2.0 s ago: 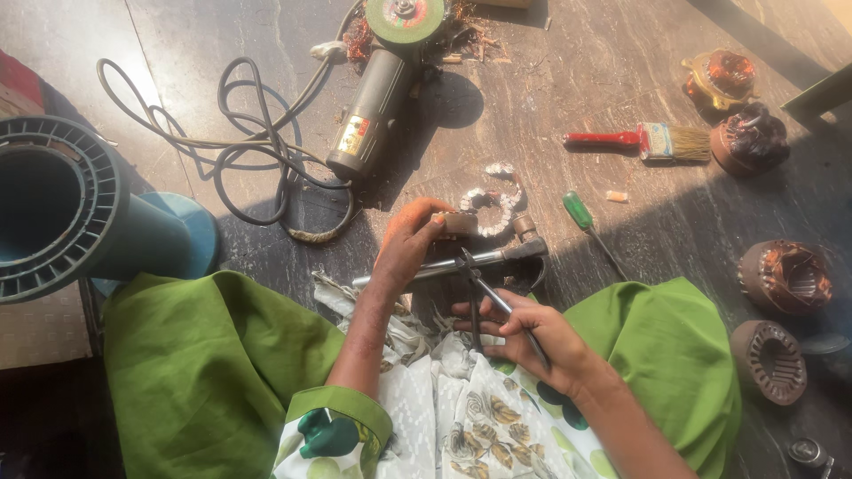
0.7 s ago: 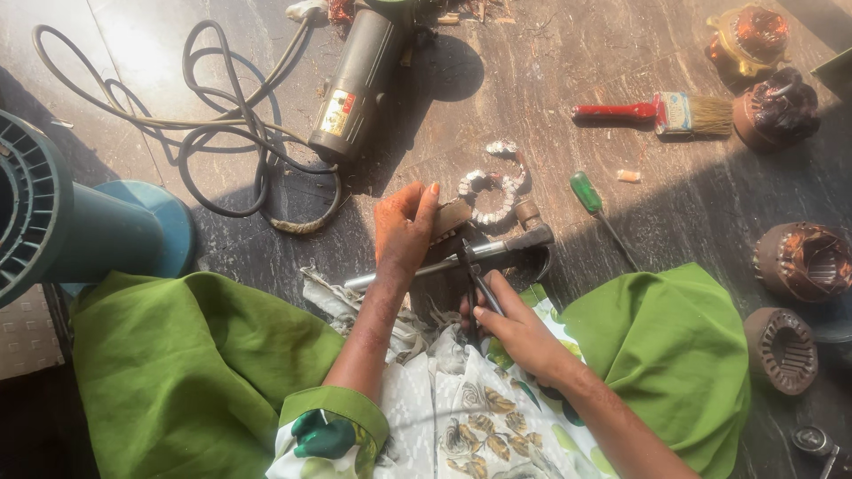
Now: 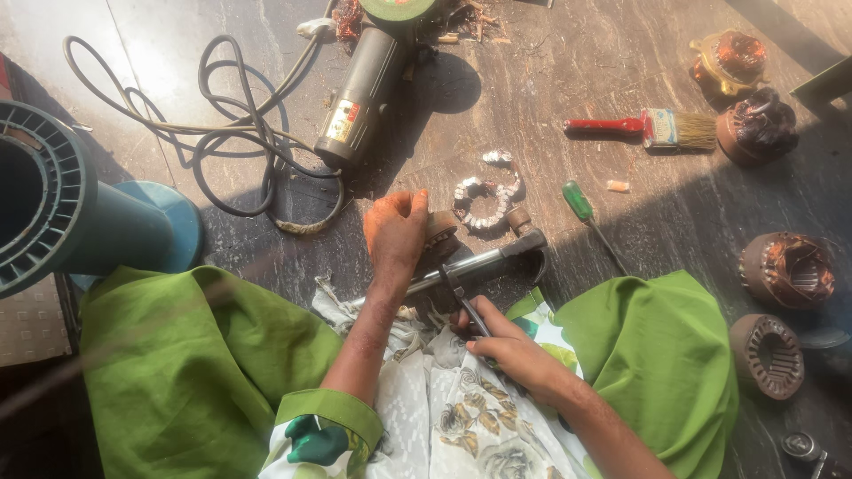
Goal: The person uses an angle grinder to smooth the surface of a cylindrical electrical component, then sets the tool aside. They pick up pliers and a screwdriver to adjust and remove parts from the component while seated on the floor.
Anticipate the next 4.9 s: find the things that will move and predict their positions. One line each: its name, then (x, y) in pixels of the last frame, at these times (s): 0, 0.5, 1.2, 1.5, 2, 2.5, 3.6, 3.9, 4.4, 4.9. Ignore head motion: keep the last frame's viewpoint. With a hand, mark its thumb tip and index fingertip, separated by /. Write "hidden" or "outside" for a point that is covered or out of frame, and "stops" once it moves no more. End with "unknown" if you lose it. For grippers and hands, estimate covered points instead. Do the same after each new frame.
brown motor stator with dark copper windings: (435, 233) (444, 231) (446, 239) (442, 247) (433, 242) (425, 234) (428, 242) (424, 241) (418, 244) (419, 246)
metal pliers: (462, 298) (462, 286) (466, 289) (461, 294) (453, 280) (472, 283) (455, 287) (450, 288) (446, 283) (444, 289)
left hand: (424, 190)/(419, 209) (439, 196)/(431, 214) (443, 205)/(443, 214) (441, 207)/(438, 222) (433, 199)/(430, 217) (422, 181)/(422, 199) (429, 204)/(411, 217) (423, 209)/(411, 214) (413, 197)/(409, 223) (416, 200)/(418, 220)
right hand: (473, 345)/(457, 318) (463, 314)/(457, 313) (468, 328)/(464, 319) (459, 328)/(460, 315) (454, 309)/(453, 283) (472, 332)/(471, 313) (473, 325)/(464, 310) (464, 345)/(457, 318) (472, 320)/(456, 309) (467, 344)/(450, 321)

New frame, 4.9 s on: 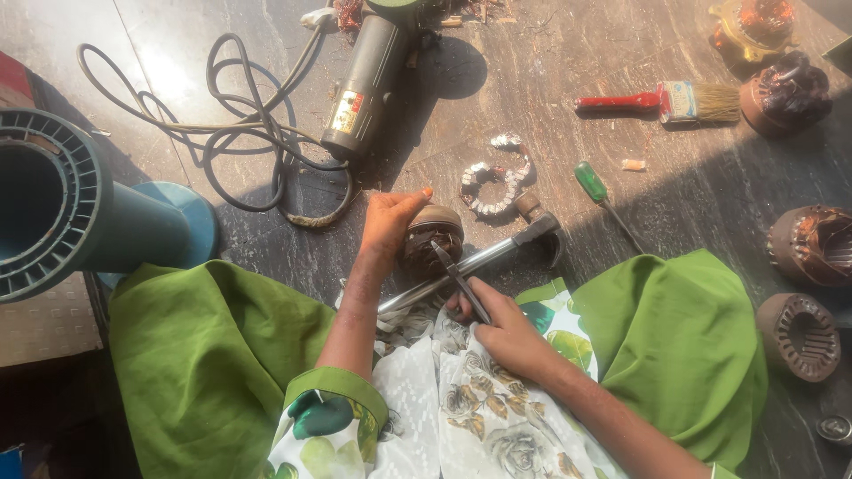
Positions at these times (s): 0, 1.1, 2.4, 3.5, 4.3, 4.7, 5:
brown motor stator with dark copper windings: (431, 236) (430, 232) (435, 236) (448, 210) (475, 225) (480, 231) (478, 231)
metal pliers: (458, 278) (469, 289) (462, 271) (480, 269) (495, 284) (505, 288) (504, 289)
left hand: (426, 190)/(429, 210) (420, 191)/(421, 208) (420, 197)/(423, 212) (433, 169)/(432, 207) (481, 193)/(472, 216) (480, 194)/(473, 222) (471, 186)/(469, 219)
right hand: (482, 332)/(465, 310) (467, 321)/(466, 308) (490, 303)/(473, 284) (507, 308)/(467, 277) (507, 280)/(481, 286) (512, 273)/(503, 289) (504, 277)/(491, 297)

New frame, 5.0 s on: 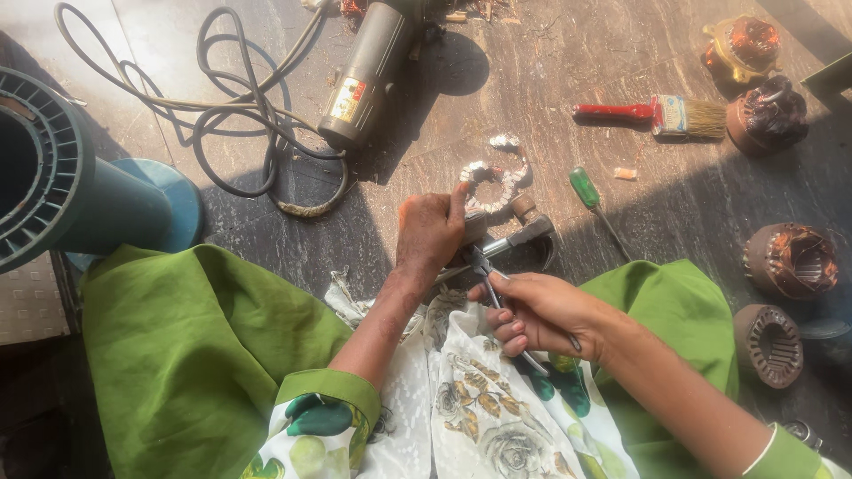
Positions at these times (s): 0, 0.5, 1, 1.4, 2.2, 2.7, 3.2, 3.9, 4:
brown motor stator with dark copper windings: (469, 230) (445, 230) (426, 229) (416, 223) (427, 214) (444, 210) (457, 201) (460, 213) (456, 213)
metal pliers: (493, 289) (479, 269) (469, 293) (487, 303) (540, 308) (473, 264) (482, 254) (480, 264) (477, 271)
left hand: (465, 184)/(460, 217) (442, 170)/(429, 208) (412, 168)/(405, 204) (386, 165)/(392, 183) (397, 152)/(407, 190) (428, 160)/(430, 196) (456, 171)/(446, 193) (455, 176)/(455, 185) (450, 175)/(452, 188)
right hand: (493, 277)/(479, 297) (480, 296)/(489, 302) (483, 319)/(476, 311) (511, 333)/(503, 322) (554, 361)/(523, 328) (487, 293)/(452, 270) (482, 241)/(467, 253) (481, 254)/(478, 282) (474, 262)/(475, 288)

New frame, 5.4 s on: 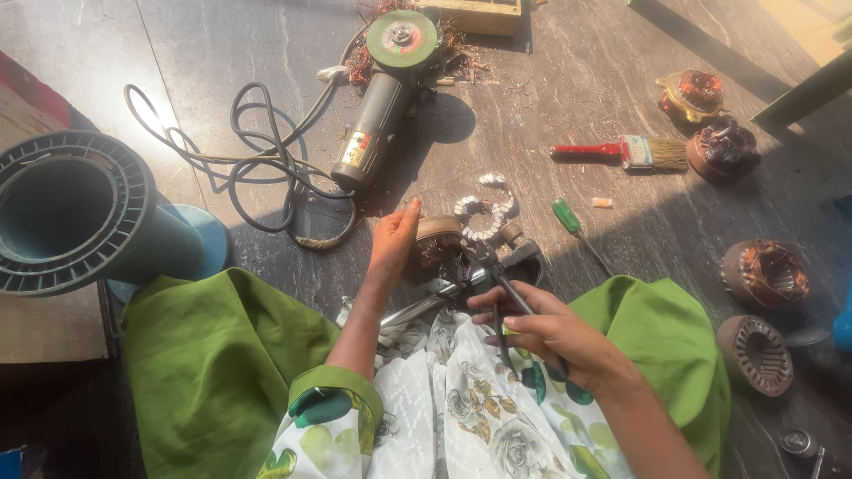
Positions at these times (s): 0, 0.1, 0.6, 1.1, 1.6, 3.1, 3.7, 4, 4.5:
brown motor stator with dark copper windings: (437, 245) (436, 242) (445, 237) (461, 240) (457, 245) (426, 240) stops
metal pliers: (503, 285) (487, 288) (473, 276) (482, 284) (483, 284) (453, 286) (452, 296) (472, 310) (466, 282)
left hand: (419, 189)/(425, 222) (419, 192)/(425, 224) (429, 197)/(429, 227) (449, 208)/(448, 229) (441, 207)/(446, 229) (415, 193)/(414, 210) (410, 193)/(404, 216) (415, 194)/(410, 218) (404, 195)/(408, 212)
right hand: (509, 326)/(487, 296) (497, 329)/(473, 301) (478, 294)/(455, 278) (484, 275)/(475, 287) (476, 291)/(475, 292) (487, 322)/(479, 288) (486, 341)/(465, 307) (488, 351)/(477, 328) (481, 308)/(461, 287)

